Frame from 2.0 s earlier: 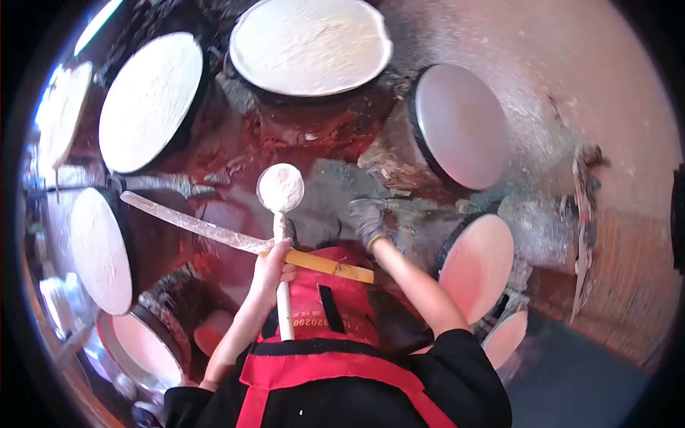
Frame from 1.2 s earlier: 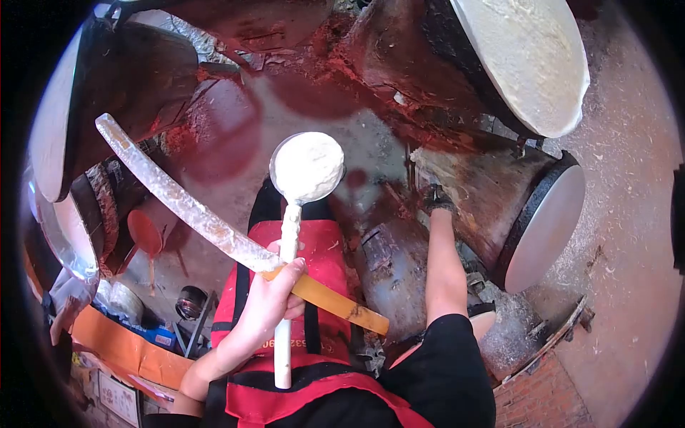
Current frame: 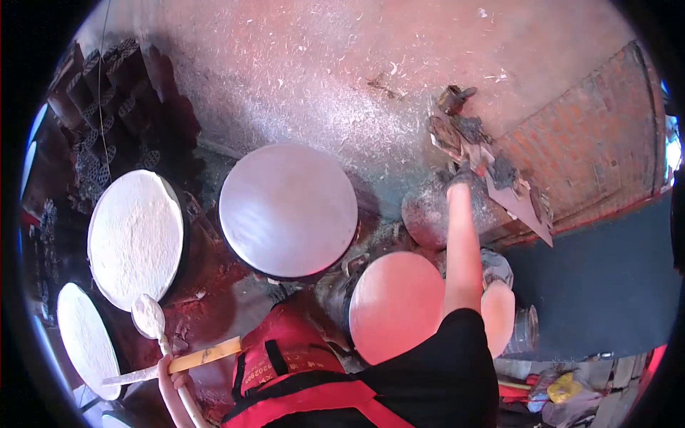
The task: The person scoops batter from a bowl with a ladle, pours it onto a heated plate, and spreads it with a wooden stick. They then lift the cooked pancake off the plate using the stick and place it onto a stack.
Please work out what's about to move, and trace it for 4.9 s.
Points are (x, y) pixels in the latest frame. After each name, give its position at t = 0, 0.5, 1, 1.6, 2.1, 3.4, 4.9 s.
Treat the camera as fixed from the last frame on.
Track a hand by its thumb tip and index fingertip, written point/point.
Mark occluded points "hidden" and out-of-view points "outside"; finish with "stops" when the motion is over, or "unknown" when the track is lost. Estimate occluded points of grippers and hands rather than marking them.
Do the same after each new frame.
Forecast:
metal ladle with white handle: (165, 348) (154, 314) (152, 323) (128, 308) (145, 345) outside hidden
long flat wooden spreading stick: (177, 365) (168, 340) (166, 347) (135, 334) (155, 371) outside hidden
left hand: (164, 353)/(170, 349) (155, 331)/(163, 323) (156, 337)/(161, 329) (132, 322)/(139, 316) (150, 358)/(157, 352) outside unknown
right hand: (438, 139)/(437, 139) (350, 144)/(349, 141) (226, 243)/(229, 243) (334, 258)/(333, 253) (252, 146)/(237, 141) outside unknown

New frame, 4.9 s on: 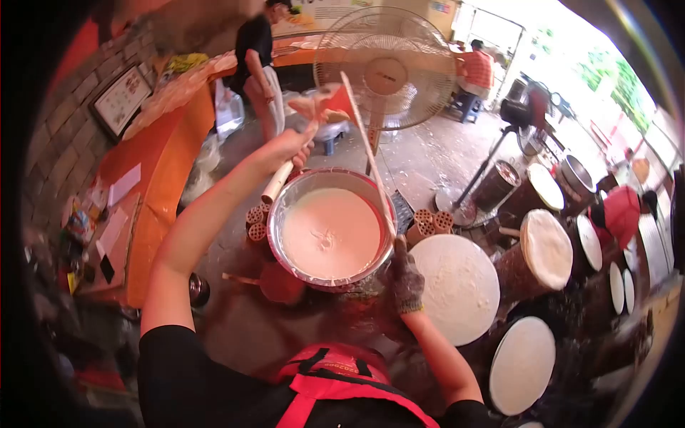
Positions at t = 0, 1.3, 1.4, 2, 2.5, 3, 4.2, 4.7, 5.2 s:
metal ladle with white handle: (305, 137) hidden hidden hidden hidden outside outside outside outside
long flat wooden spreading stick: (377, 177) hidden hidden hidden outside outside hidden hidden outside

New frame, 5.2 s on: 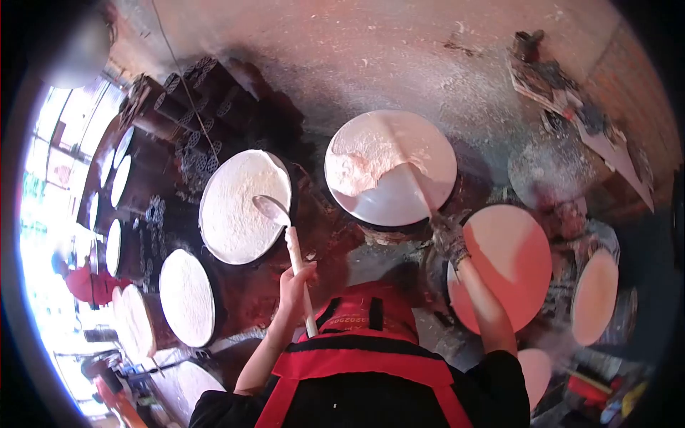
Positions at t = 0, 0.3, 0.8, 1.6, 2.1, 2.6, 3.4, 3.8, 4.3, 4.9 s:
metal ladle with white handle: (292, 244) (268, 266) (226, 315) (246, 298) (280, 286) (305, 277) (324, 275) (360, 231) (319, 256) (221, 355)
long flat wooden spreading stick: (426, 198) (417, 245) (321, 181) (363, 234) (411, 234) (428, 230) (416, 212) (404, 232) (394, 233) (205, 268)
left hand: (311, 268)/(314, 269) (282, 289)/(285, 289) (241, 330)/(242, 323) (262, 319)/(265, 314) (296, 305)/(298, 304) (314, 293)/(316, 292) (327, 283)/(331, 286) (367, 232)/(367, 237) (325, 258)/(325, 259) (228, 354)/(230, 358)
right hand: (440, 231)/(435, 221) (423, 291)/(412, 279) (318, 189)/(319, 187) (363, 254)/(359, 257) (417, 258)/(410, 263) (423, 235)/(426, 221) (422, 226)/(418, 219) (405, 261)/(403, 257) (411, 264)/(408, 263) (238, 277)/(242, 265)

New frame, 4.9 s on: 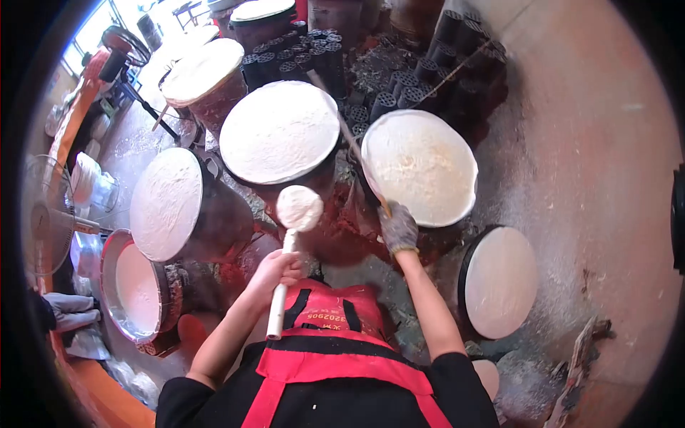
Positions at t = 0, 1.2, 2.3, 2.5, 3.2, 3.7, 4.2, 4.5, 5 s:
metal ladle with white handle: (289, 244) (164, 183) (130, 166) (175, 155) (467, 164) (460, 141) (381, 164) (329, 185) (311, 207)
long flat wooden spreading stick: (362, 160) (303, 8) (243, 68) (339, 108) (483, 234) (463, 194) (444, 193) (441, 180) (426, 173)
large thin round pancake: (420, 167) (312, 79) (202, 70) stops
left hand: (298, 254)/(294, 258) (166, 183)/(172, 180) (134, 170)/(136, 169) (181, 159)/(183, 160) (463, 173)/(459, 167) (456, 146)/(454, 141) (387, 169)/(383, 179) (341, 199)/(332, 207) (326, 220)/(326, 220)
right hand: (378, 210)/(390, 207) (290, 22)/(290, 24) (236, 82)/(238, 87) (346, 133)/(341, 140) (473, 268)/(476, 254) (456, 208)/(461, 199) (435, 204)/(437, 195) (441, 198)/(441, 191) (425, 189)/(424, 180)

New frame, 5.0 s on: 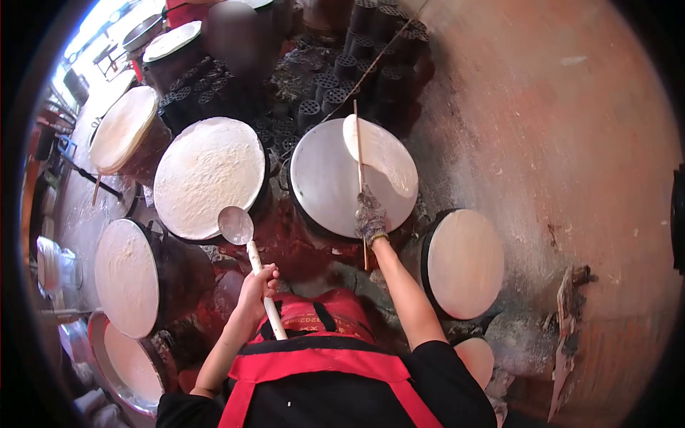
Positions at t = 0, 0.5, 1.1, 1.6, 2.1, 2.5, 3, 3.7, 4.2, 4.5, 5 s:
metal ladle with white handle: (255, 259) (293, 274) (305, 290) (303, 293) (275, 276) (201, 318) (202, 330) (254, 322) (307, 301) (312, 297) (297, 296)
long flat wooden spreading stick: (361, 184) (376, 183) (378, 192) (380, 219) (361, 255) (288, 188) (304, 245) (373, 254) (395, 239) (406, 222) (401, 227)
left hand: (272, 268)/(273, 268) (308, 275)/(312, 279) (324, 288)/(324, 284) (321, 298)/(321, 290) (287, 292)/(292, 286) (218, 331)/(220, 322) (217, 342)/(218, 335) (270, 335)/(274, 327) (322, 315)/(324, 307) (328, 311)/(330, 304) (317, 309)/(316, 305)
right hand: (363, 202)/(361, 192) (392, 208)/(385, 196) (407, 214)/(396, 205) (416, 243)/(405, 234) (378, 291)/(379, 275) (285, 213)/(279, 215) (300, 260)/(293, 270) (372, 273)/(365, 270) (400, 262)/(392, 257) (414, 245)/(408, 239) (393, 240)/(397, 229)

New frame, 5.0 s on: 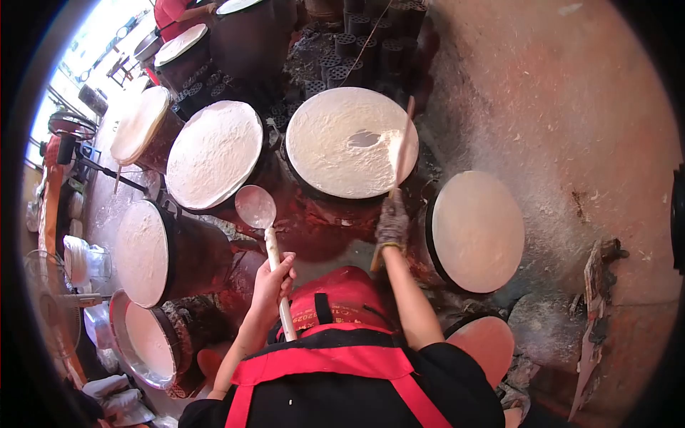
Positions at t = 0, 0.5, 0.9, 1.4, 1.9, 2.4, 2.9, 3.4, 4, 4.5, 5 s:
metal ladle with white handle: (272, 246) (278, 248) (287, 232) (314, 185) (238, 257) (189, 305) (151, 300) (137, 290) (113, 313) (114, 315) (146, 364)
long flat wooden spreading stick: (396, 184) (366, 188) (366, 204) (351, 206) (377, 204) (194, 198) (160, 213) (109, 157) (131, 67) (160, 102) (115, 271)
large thin round pancake: (214, 154) (214, 154) (214, 154) (214, 154) (214, 154) (214, 154) (214, 154) (179, 129) (122, 118) (139, 126) (139, 126)
left hand: (290, 260)/(292, 257) (287, 264)/(287, 263) (298, 240)/(295, 246) (326, 179)/(325, 182) (247, 262)/(245, 266) (195, 308)/(195, 308) (154, 298)/(156, 299) (139, 291)/(141, 284) (113, 311)/(115, 313) (113, 319)/(115, 311) (147, 366)/(142, 360)
right hand: (387, 198)/(392, 187) (368, 204)/(371, 195) (378, 231)/(378, 217) (362, 226)/(357, 220) (361, 233)/(371, 220) (225, 235)/(228, 221) (174, 206)/(177, 196) (127, 141)/(133, 136) (130, 89)/(132, 92) (154, 116)/(159, 120) (134, 286)/(128, 285)

